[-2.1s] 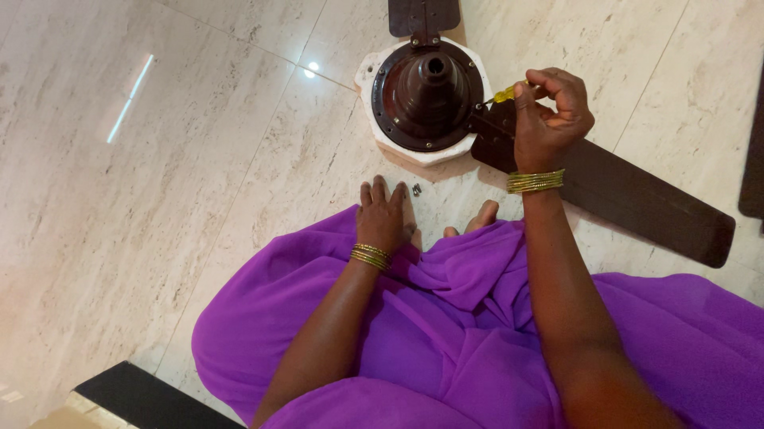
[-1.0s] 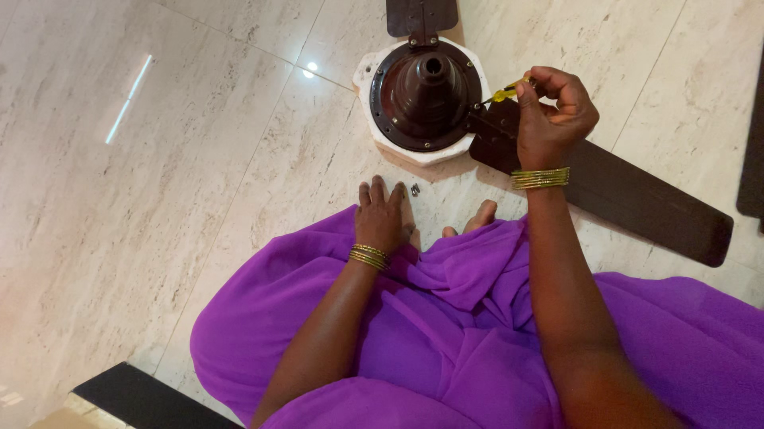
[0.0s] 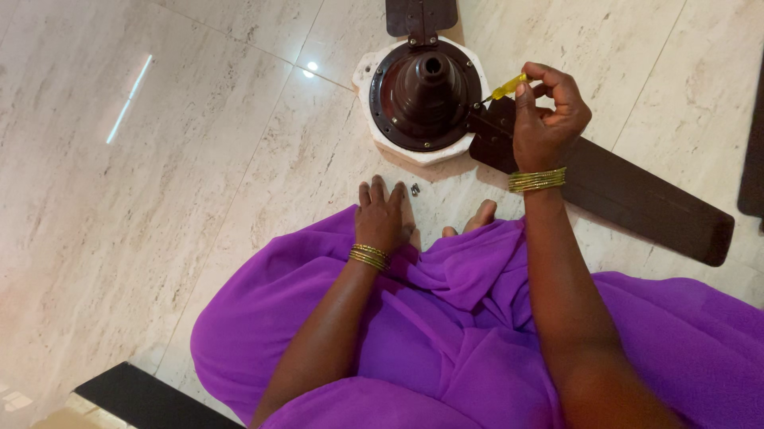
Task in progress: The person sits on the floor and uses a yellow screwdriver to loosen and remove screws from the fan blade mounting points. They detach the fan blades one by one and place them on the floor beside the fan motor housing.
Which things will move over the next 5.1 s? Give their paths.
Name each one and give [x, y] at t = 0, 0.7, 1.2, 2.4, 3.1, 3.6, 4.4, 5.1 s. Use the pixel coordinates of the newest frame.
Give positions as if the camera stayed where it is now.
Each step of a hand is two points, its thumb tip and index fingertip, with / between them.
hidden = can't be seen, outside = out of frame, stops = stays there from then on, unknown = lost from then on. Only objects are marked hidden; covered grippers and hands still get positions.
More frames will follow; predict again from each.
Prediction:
left hand: [410, 229]/[400, 181] [411, 229]/[401, 181] [410, 229]/[401, 181] [409, 228]/[405, 181] [407, 228]/[402, 185] [407, 233]/[405, 190] [410, 239]/[403, 231] [427, 256]/[422, 227]
right hand: [518, 80]/[527, 69] [517, 78]/[534, 83] [517, 81]/[537, 73] [506, 85]/[517, 77] [511, 82]/[524, 75] [536, 76]/[531, 67] [520, 71]/[532, 54] [506, 72]/[511, 62]

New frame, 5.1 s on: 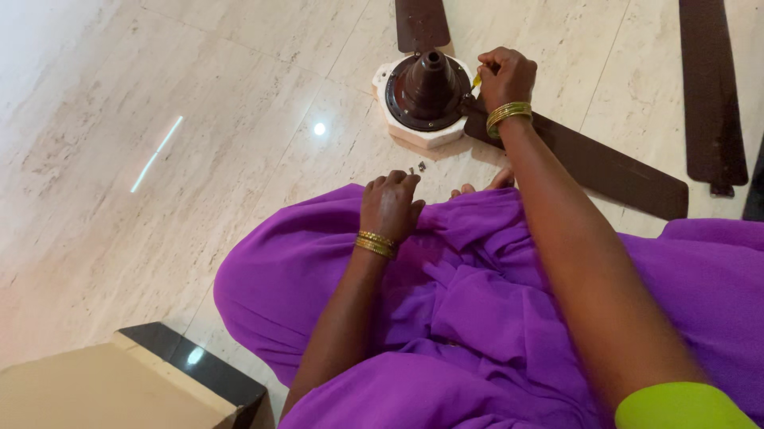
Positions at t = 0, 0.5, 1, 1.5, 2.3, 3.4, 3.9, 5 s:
yellow screwdriver: [477, 80] [481, 85] [484, 89] [483, 88] [491, 75] [489, 63] [484, 63] [481, 59]
left hand: [422, 205]/[417, 180] [429, 338]/[424, 313] [446, 354]/[441, 326] [431, 287]/[426, 267] [433, 127]/[428, 116] [458, 251]/[456, 247] [458, 216]/[455, 210] [453, 196]/[452, 187]
right hand: [480, 67]/[483, 59] [481, 65]/[484, 57] [497, 66]/[502, 61] [484, 79]/[489, 64] [496, 72]/[502, 58] [490, 60]/[496, 30] [485, 63]/[487, 45] [486, 61]/[485, 39]

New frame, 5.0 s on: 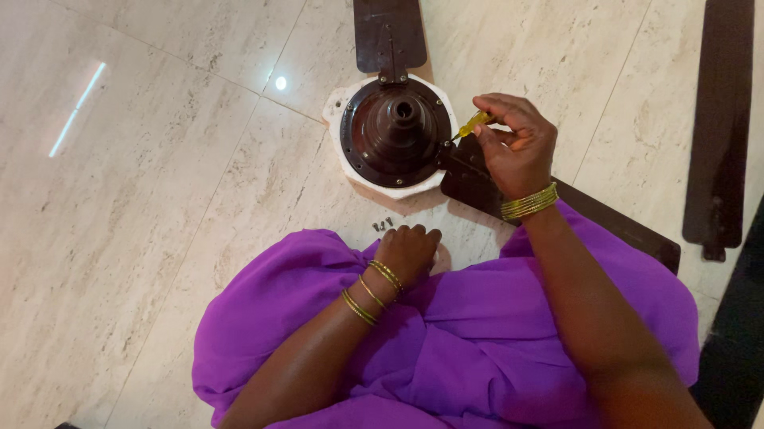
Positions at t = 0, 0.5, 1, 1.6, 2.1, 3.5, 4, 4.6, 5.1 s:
yellow screwdriver: [470, 124] [470, 126] [470, 127] [469, 127] [467, 127] [469, 129] [470, 129] [470, 133] [424, 179]
left hand: [428, 257]/[427, 246] [426, 258]/[425, 245] [421, 259]/[422, 247] [421, 259]/[422, 246] [420, 261]/[422, 246] [420, 258]/[421, 245] [419, 259]/[421, 246] [423, 251]/[424, 239] [436, 202]/[414, 155]
right hand: [476, 126]/[477, 102] [478, 123]/[483, 107] [483, 119]/[485, 105] [479, 121]/[485, 110] [478, 122]/[480, 109] [478, 121]/[484, 108] [483, 117]/[489, 104] [482, 115]/[493, 106] [436, 161]/[445, 150]

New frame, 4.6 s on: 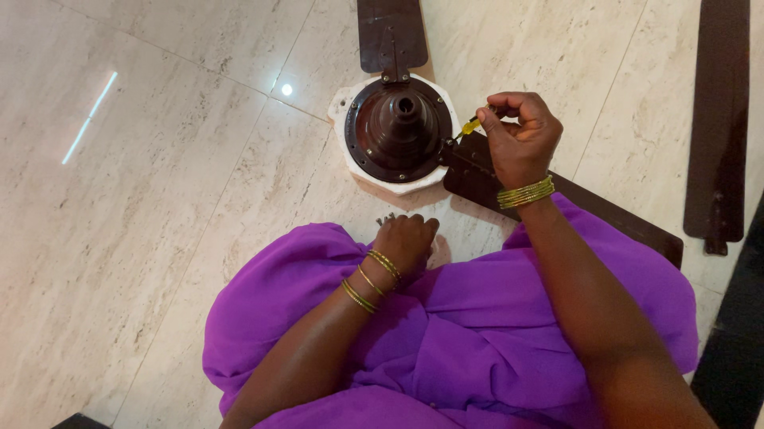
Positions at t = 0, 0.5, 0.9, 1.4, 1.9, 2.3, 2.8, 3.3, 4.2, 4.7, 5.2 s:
yellow screwdriver: [469, 126] [424, 171] [390, 158] [374, 153] [377, 154] [372, 153] [359, 156] [358, 157] [360, 157] [357, 153] [347, 158]
brown fan blade: [572, 195] [572, 195] [572, 195] [572, 195] [572, 195] [572, 195] [572, 195] [572, 195] [620, 197] [722, 193] outside
small metal screw: [450, 142] [450, 141] [450, 141] [450, 138] [451, 138] [432, 162] [414, 188] [397, 210] stops
left hand: [426, 246]/[427, 234] [437, 193]/[414, 147] [401, 168]/[400, 162] [388, 158]/[389, 158] [389, 159]/[390, 159] [383, 158]/[384, 157] [373, 159]/[376, 155] [373, 160]/[376, 157] [378, 160]/[382, 161] [375, 157]/[379, 156] [364, 159]/[367, 163]
right hand: [480, 108]/[490, 100] [436, 153]/[444, 142] [450, 139]/[452, 130] [451, 141]/[453, 131] [448, 140]/[451, 134] [449, 139]/[455, 132] [398, 217]/[400, 211] [409, 199]/[420, 186] [478, 175]/[502, 100] unknown

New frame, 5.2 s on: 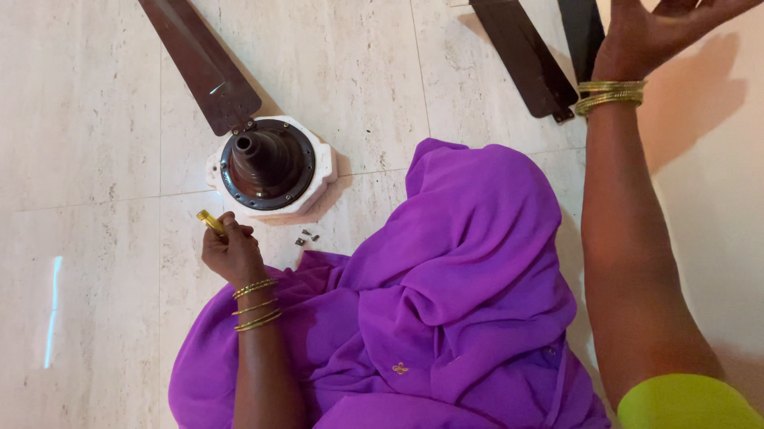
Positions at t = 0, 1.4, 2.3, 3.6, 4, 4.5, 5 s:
yellow screwdriver: [212, 223] [236, 222] [230, 219] [241, 217] [240, 216] [274, 204] [288, 206]
brown fan blade: [581, 33] [510, 74] [501, 72] stops
brown fan motor housing on white foam base: [267, 163] [267, 163] [267, 163] [267, 179] [264, 180] stops
left hand: [228, 215]/[235, 216] [247, 218]/[252, 219] [241, 217]/[246, 217] [248, 214]/[250, 224] [247, 212]/[247, 216] [279, 212]/[278, 210] [290, 212]/[281, 205]
right hand: outside [566, 149]/[573, 145] [342, 164]/[343, 141] [320, 189]/[328, 167] [321, 197]/[330, 171] [279, 218]/[277, 200] [285, 200]/[288, 196]

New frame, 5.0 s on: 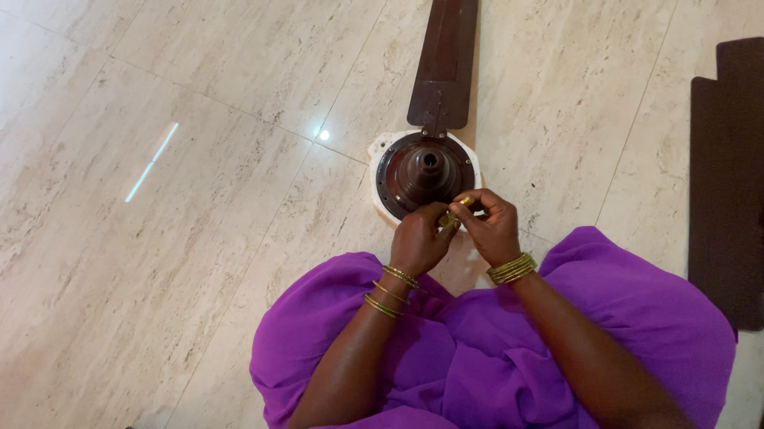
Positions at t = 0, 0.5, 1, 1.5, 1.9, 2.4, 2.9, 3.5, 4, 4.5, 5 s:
yellow screwdriver: [455, 212] [501, 166] [488, 112] [470, 112] [467, 117] [466, 115] [467, 115] [465, 116] [462, 115] [461, 117] [447, 110]
left hand: [456, 221]/[449, 208] [430, 203]/[392, 175] [436, 214]/[398, 164] [436, 214]/[398, 165] [434, 217]/[399, 165] [435, 216]/[399, 163] [434, 216]/[400, 163] [434, 217]/[401, 162] [434, 217]/[400, 162] [433, 215]/[397, 160] [437, 209]/[400, 154]
right hand: [454, 205]/[457, 202] [509, 161]/[515, 155] [493, 107]/[505, 95] [471, 108]/[479, 93] [466, 114]/[473, 97] [465, 114]/[472, 98] [467, 112]/[474, 95] [466, 114]/[473, 98] [464, 110]/[471, 92] [465, 102]/[482, 106] [449, 97]/[456, 89]

